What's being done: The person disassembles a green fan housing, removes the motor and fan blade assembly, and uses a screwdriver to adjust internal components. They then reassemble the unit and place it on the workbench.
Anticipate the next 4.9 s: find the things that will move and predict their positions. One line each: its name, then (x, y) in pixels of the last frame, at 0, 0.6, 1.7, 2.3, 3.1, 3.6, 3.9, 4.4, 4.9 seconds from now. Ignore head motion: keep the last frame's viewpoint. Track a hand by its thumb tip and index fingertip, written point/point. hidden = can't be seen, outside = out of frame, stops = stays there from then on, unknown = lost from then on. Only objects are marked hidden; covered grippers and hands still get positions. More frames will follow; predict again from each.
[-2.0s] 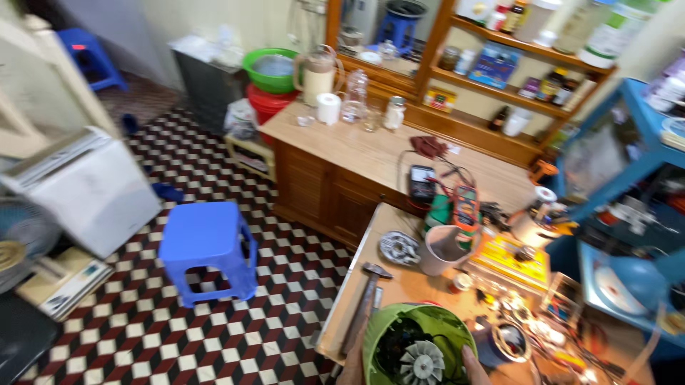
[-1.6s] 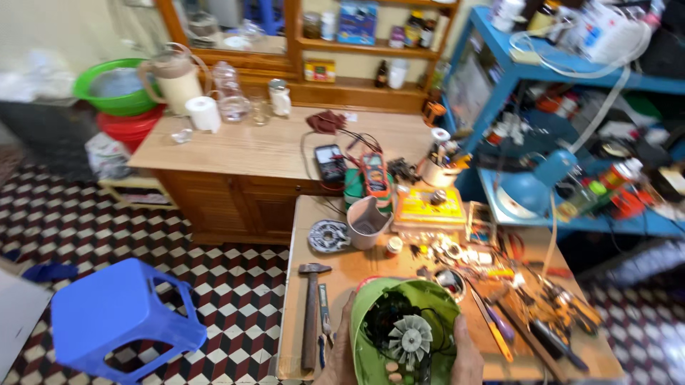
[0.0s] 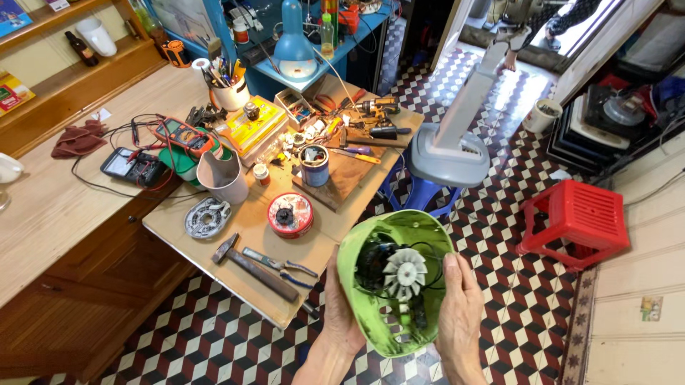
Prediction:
green motor housing with fan: (396, 280) (480, 360) (411, 370) (399, 367) (383, 373) (378, 323) (371, 261) (374, 174) (356, 132)
round green vented base cover: hidden hidden hidden hidden outside (484, 367) hidden hidden hidden
black push-button switch block: (415, 319) hidden outside outside outside (403, 355) (390, 289) (383, 190) (373, 136)
left hand: (334, 249)/(378, 240) (419, 337)/(424, 309) (357, 343)/(392, 327) (341, 342)/(392, 334) (362, 342)/(402, 340) (355, 300)/(386, 297) (330, 241)/(363, 235) (319, 147)/(361, 144) (314, 126)/(321, 131)
right hand: (454, 260)/(435, 256) (485, 345)/(474, 324) (449, 362)/(445, 354) (440, 365)/(446, 367) (434, 371)/(441, 354) (417, 314)/(424, 295) (397, 255)/(401, 238) (393, 172)/(393, 169) (372, 116)/(366, 119)

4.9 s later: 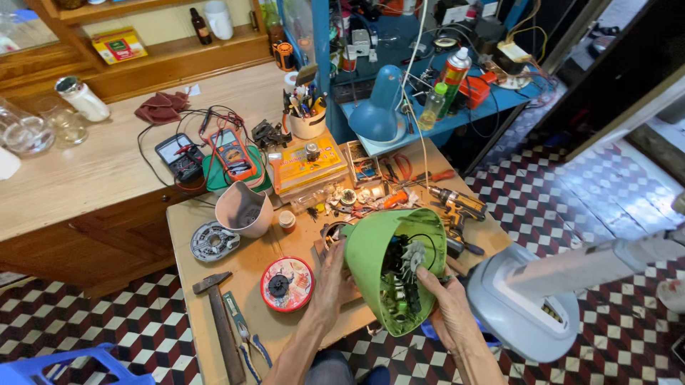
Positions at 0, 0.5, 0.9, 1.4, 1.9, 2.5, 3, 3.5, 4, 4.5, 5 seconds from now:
green motor housing with fan: (395, 268) (357, 231) (345, 228) stops
round green vented base cover: hidden hidden hidden hidden (380, 218) (389, 205) (389, 205) (389, 205) (389, 205) (392, 232) (392, 234)
black push-button switch block: (410, 295) (377, 246) (364, 239) (364, 242) (363, 239) (364, 244) (362, 241) (360, 242) (362, 248) (356, 251) (364, 250)
left hand: (339, 245)/(354, 241) (311, 214)/(335, 212) (304, 218)/(319, 216) (303, 224)/(315, 232) (304, 217)/(319, 223) (306, 214)/(316, 222) (308, 212)/(310, 220) (362, 250)/(355, 241) (369, 252)/(357, 244) (366, 236)/(359, 238) (355, 234)/(358, 243)
right hand: (421, 271)/(418, 257) (381, 210)/(374, 207) (364, 201)/(358, 206) (367, 201)/(363, 206) (365, 198)/(362, 209) (384, 206)/(373, 217) (424, 212)/(418, 215) (405, 232)/(395, 235) (392, 247)/(380, 248) (411, 250)/(409, 250) (405, 254)/(403, 254)

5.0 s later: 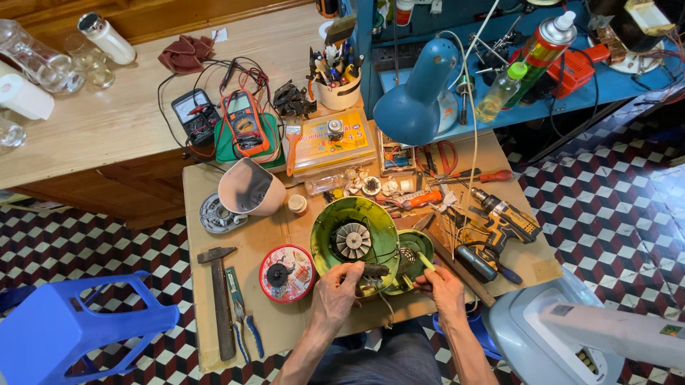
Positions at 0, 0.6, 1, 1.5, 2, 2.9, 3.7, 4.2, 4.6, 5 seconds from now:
round green vented base cover: (409, 261) (408, 264) (411, 263) (476, 222) (454, 194) (415, 222) (409, 237) stops
black push-button switch block: (371, 273) (371, 265) (375, 264) (374, 257) (373, 235) (391, 240) (408, 248) (416, 249) (389, 264) (397, 267)
left hand: (358, 262)/(363, 268) (355, 256)/(356, 264) (357, 260)/(360, 272) (364, 262)/(368, 255) (362, 237)/(372, 235) (377, 237)/(386, 249) (416, 268)/(404, 250) (344, 249)/(343, 229) (350, 248)/(353, 227) (351, 245)/(353, 230)
right hand: (426, 270)/(425, 266) (417, 263)/(431, 253) (429, 257)/(433, 254) (497, 203)/(498, 191) (479, 174)/(477, 173) (439, 201)/(437, 200) (400, 241)/(397, 233) (412, 239)/(411, 237) (401, 253)/(391, 253) (409, 261)/(401, 264)

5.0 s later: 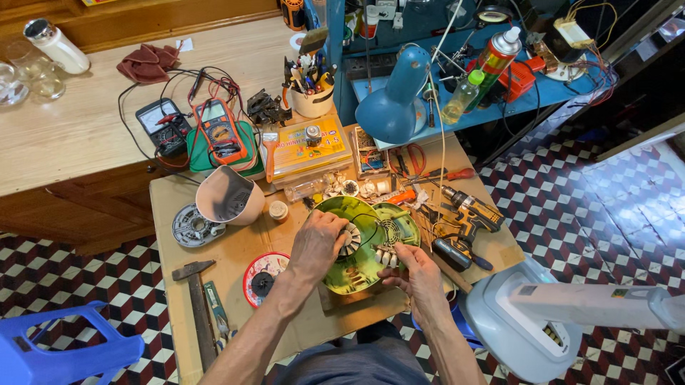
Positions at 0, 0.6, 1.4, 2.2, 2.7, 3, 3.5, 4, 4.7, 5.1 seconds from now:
round green vented base cover: (396, 229) (396, 229) (396, 229) (396, 229) (396, 229) (396, 229) (398, 237) (388, 229) (401, 220) (427, 211)
black push-button switch block: (390, 256) (391, 259) (378, 258) (371, 254) (369, 260) (366, 265) (371, 256) (371, 256) (371, 256) (358, 262)
left hand: (346, 237)/(346, 223) (343, 255)/(345, 218) (340, 253)/(340, 217) (305, 270)/(330, 262) (302, 262)/(332, 251) (302, 262)/(333, 249) (309, 265)/(335, 251) (319, 267)/(335, 252) (324, 276)/(326, 267) (374, 259)/(358, 256)
right hand: (402, 246)/(394, 251) (382, 263)/(385, 253) (375, 264)/(377, 253) (374, 254)/(378, 246) (366, 262)/(371, 255) (358, 268)/(368, 250) (419, 236)/(421, 237) (412, 231)/(406, 234) (425, 227)/(423, 225) (464, 223)/(464, 216)

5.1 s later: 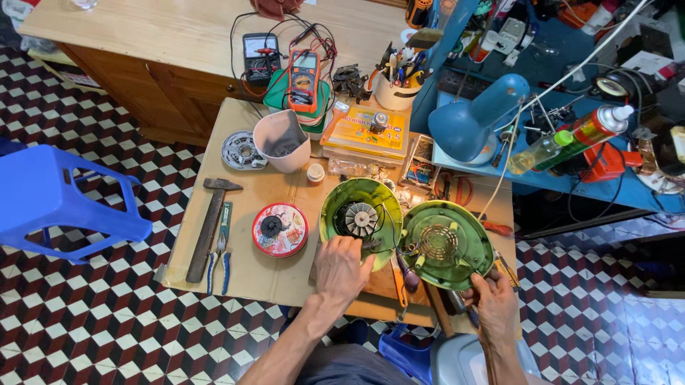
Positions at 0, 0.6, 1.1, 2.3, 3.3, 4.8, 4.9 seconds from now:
round green vented base cover: (445, 245) (453, 235) (455, 216) (445, 206) (416, 188) (417, 196) (417, 196)
left hand: (372, 257)/(360, 246) (367, 255)/(358, 248) (357, 255)/(347, 241) (357, 248)/(350, 239) (365, 259)/(359, 245) (340, 243)/(345, 237) (340, 243)/(346, 238)
right hand: (476, 274)/(479, 268) (484, 271)/(487, 265) (488, 249)/(493, 240) (476, 231)/(480, 225) (453, 197)/(450, 191) (442, 205)/(437, 207) (443, 206)/(437, 210)

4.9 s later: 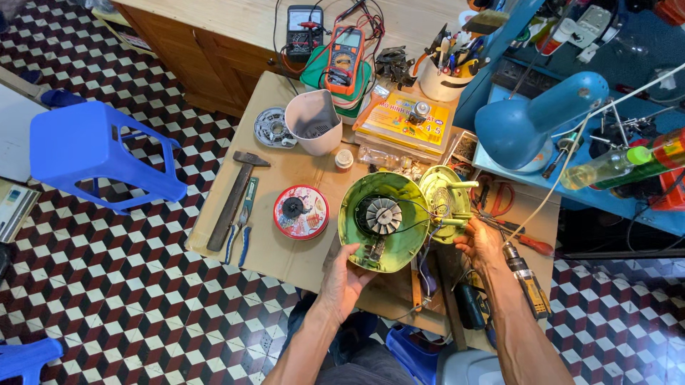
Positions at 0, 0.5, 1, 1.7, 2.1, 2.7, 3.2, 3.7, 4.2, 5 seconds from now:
green motor housing with fan: (384, 221) (384, 224) (384, 224) (384, 224) (384, 224) (374, 230) stops
round green vented base cover: (445, 204) (447, 211) (446, 216) (422, 246) stops
left hand: (355, 246)/(362, 240) (364, 278)/(359, 276) (386, 262)/(374, 253) (383, 268)/(375, 252) (347, 283)/(347, 267) (325, 241)/(360, 244) (327, 239)/(362, 241) stops
right hand: (472, 219)/(465, 222) (472, 228)/(462, 229) (472, 233)/(459, 239) (395, 259)/(399, 252) (391, 255)/(391, 252) (374, 255)/(378, 251) (366, 252)/(373, 246) (363, 260)/(373, 248) (361, 263)/(369, 252) (364, 265)/(370, 255)

